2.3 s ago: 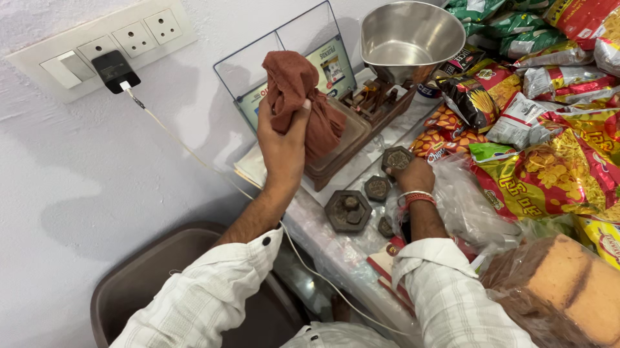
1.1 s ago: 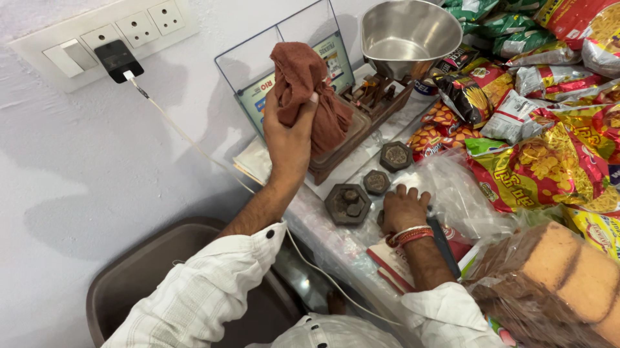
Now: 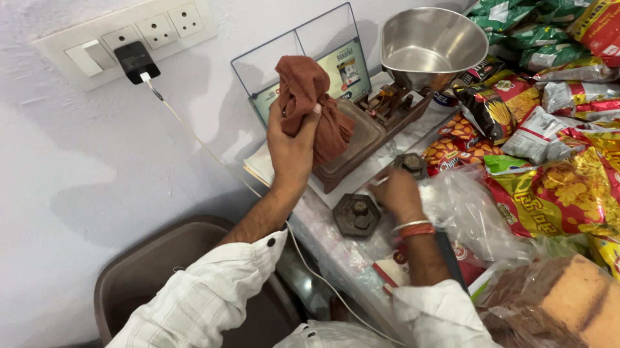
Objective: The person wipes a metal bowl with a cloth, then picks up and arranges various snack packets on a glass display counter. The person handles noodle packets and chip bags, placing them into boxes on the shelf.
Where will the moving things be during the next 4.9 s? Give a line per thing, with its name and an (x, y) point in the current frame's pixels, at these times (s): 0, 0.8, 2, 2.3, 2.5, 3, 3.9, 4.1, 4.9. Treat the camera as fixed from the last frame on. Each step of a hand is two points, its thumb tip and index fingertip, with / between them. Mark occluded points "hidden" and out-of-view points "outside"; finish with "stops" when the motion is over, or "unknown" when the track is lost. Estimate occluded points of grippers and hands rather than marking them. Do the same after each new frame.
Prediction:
reddish-brown cloth: (312, 104) (312, 105) (314, 110) (313, 110) (315, 112) (311, 109) (315, 105) (314, 109) (310, 119)
tiny round metal weight: (359, 207) (377, 188) hidden hidden hidden hidden (408, 206) stops
left hand: (317, 108)/(299, 91) (315, 108)/(297, 89) (318, 114)/(300, 96) (318, 113)/(300, 95) (319, 113)/(301, 95) (315, 112)/(297, 94) (319, 108)/(300, 91) (319, 111)/(300, 94) (315, 119)/(297, 104)
right hand: (368, 189)/(381, 179) (377, 198)/(375, 183) (346, 199)/(355, 201) (358, 199)/(362, 199) (357, 208)/(361, 202) (344, 208)/(348, 189) (341, 243)/(363, 192) (342, 233)/(369, 189) (377, 185)/(384, 175)

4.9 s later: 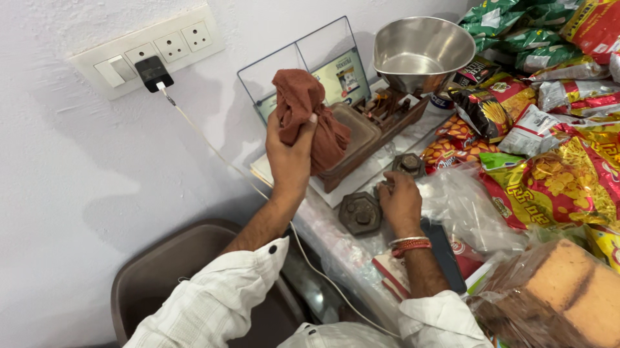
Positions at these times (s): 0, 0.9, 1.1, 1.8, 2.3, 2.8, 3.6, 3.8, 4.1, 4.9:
reddish-brown cloth: (308, 118) (416, 167) (435, 179) (460, 187) (222, 238) outside outside hidden hidden hidden
steel bowl with spout: (423, 54) (423, 54) (423, 54) (364, 94) hidden hidden hidden hidden hidden hidden
left hand: (312, 117)/(296, 103) (368, 174)/(363, 155) (379, 147)/(352, 105) (353, 120)/(334, 118) (226, 287)/(212, 276) outside/(75, 336) unknown
right hand: (379, 185)/(387, 176) (440, 168)/(434, 163) (458, 185)/(450, 186) (489, 197)/(477, 194) (231, 307)/(224, 257) outside outside unknown

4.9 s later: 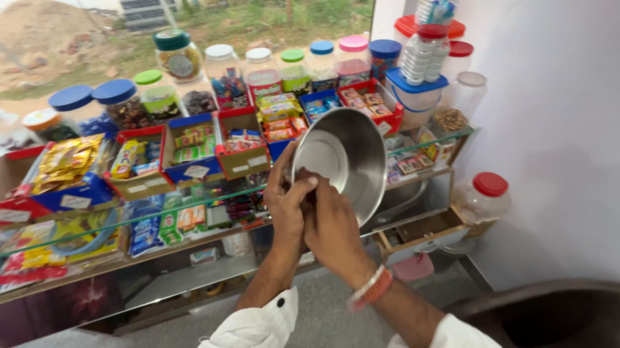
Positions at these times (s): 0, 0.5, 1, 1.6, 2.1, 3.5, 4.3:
reddish-brown cloth: (312, 189) (311, 222) (309, 213) (230, 279) (200, 277) (215, 263) (234, 229)
steel bowl with spout: (339, 169) (317, 196) (283, 225) (225, 238) (170, 254) (220, 252) (230, 270)
left hand: (311, 183)/(296, 146) (298, 204)/(285, 163) (257, 213)/(250, 174) (211, 226)/(196, 196) (170, 246)/(158, 211) (192, 246)/(182, 224) (222, 261)/(197, 232)
right hand: (312, 209)/(312, 182) (307, 228)/(305, 214) (324, 237)/(303, 218) (241, 304)/(221, 279) (207, 289)/(203, 262) (209, 272)/(198, 266) (238, 248)/(230, 220)

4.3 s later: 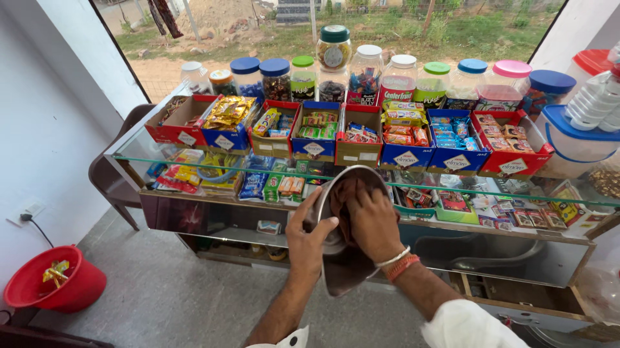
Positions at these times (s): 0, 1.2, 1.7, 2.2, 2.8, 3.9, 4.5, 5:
reddish-brown cloth: (347, 201) (356, 264) (352, 205) (353, 196) (340, 245) (365, 210) (407, 177) (393, 164)
steel bowl with spout: (354, 227) (358, 246) (369, 228) (369, 217) (360, 193) (365, 185) (365, 187) (374, 185)
left hand: (337, 222)/(322, 191) (334, 228)/(323, 204) (344, 220)/(330, 194) (340, 213)/(330, 182) (329, 197)/(323, 169) (340, 175)/(340, 141) (331, 170)/(337, 139) (344, 177)/(344, 147)
right hand: (345, 219)/(346, 192) (361, 262)/(353, 253) (348, 214)/(350, 195) (350, 198)/(348, 182) (347, 258)/(343, 242) (376, 229)/(378, 220) (387, 197)/(389, 190) (365, 174)/(368, 162)

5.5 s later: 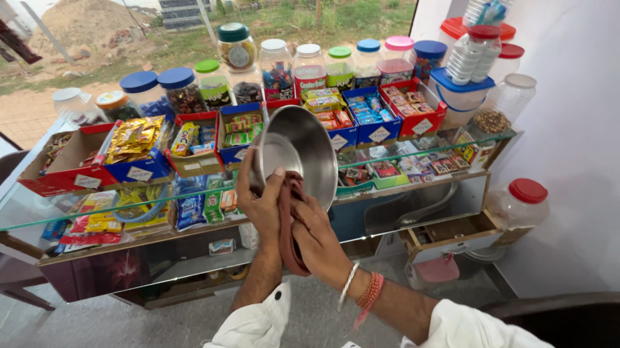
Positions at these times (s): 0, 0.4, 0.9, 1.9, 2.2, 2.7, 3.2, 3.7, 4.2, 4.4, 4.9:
reddish-brown cloth: (293, 222) (307, 225) (327, 212) (340, 222) (350, 219) (352, 217) (349, 218) (350, 181) (393, 222) (376, 197) (383, 164)
steel bowl with spout: (296, 166) (321, 175) (322, 160) (340, 190) (315, 196) (326, 198) (335, 201) (348, 199) (285, 176) (313, 181) (338, 205)
left hand: (279, 170)/(253, 149) (300, 180)/(278, 152) (300, 183)/(266, 154) (308, 211)/(289, 175) (284, 199)/(281, 174) (278, 194)/(292, 187) (296, 205)/(304, 198) (326, 207)/(303, 181) (263, 201)/(269, 192) (314, 215)/(318, 210) (322, 242)/(326, 238)
right hand: (299, 223)/(288, 203) (298, 207)/(295, 195) (318, 240)/(306, 208) (326, 258)/(305, 231) (339, 252)/(321, 239) (347, 255)/(327, 241) (347, 259)/(328, 247) (347, 195)/(351, 186) (410, 196)/(382, 188) (395, 185)/(384, 170) (370, 132)/(363, 136)

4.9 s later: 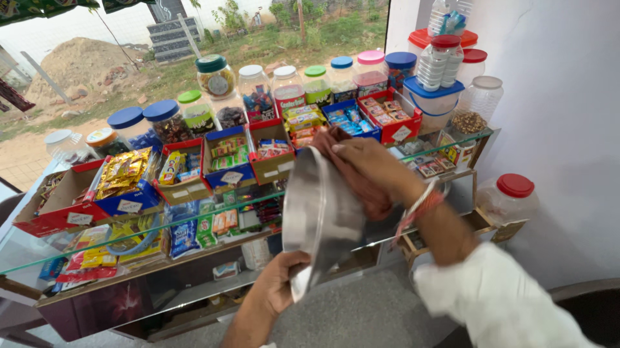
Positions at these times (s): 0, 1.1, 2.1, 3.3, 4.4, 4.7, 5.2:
reddish-brown cloth: (354, 174) (262, 185) (337, 228) hidden (374, 203) (352, 184) (357, 175)
steel bowl with spout: (322, 217) (319, 188) (294, 201) (318, 224) (335, 191) (331, 212) (329, 218)
left hand: (308, 255)/(312, 251) (296, 217)/(288, 206) (285, 227)/(265, 220) (305, 248)/(298, 231) (332, 191)/(335, 187) (329, 208)/(324, 229) (322, 217)/(317, 236)
right hand: (337, 146)/(333, 150) (326, 176)/(307, 181) (352, 204)/(339, 189) (337, 186)/(310, 198) (365, 203)/(365, 173) (348, 207)/(346, 183) (354, 196)/(351, 169)

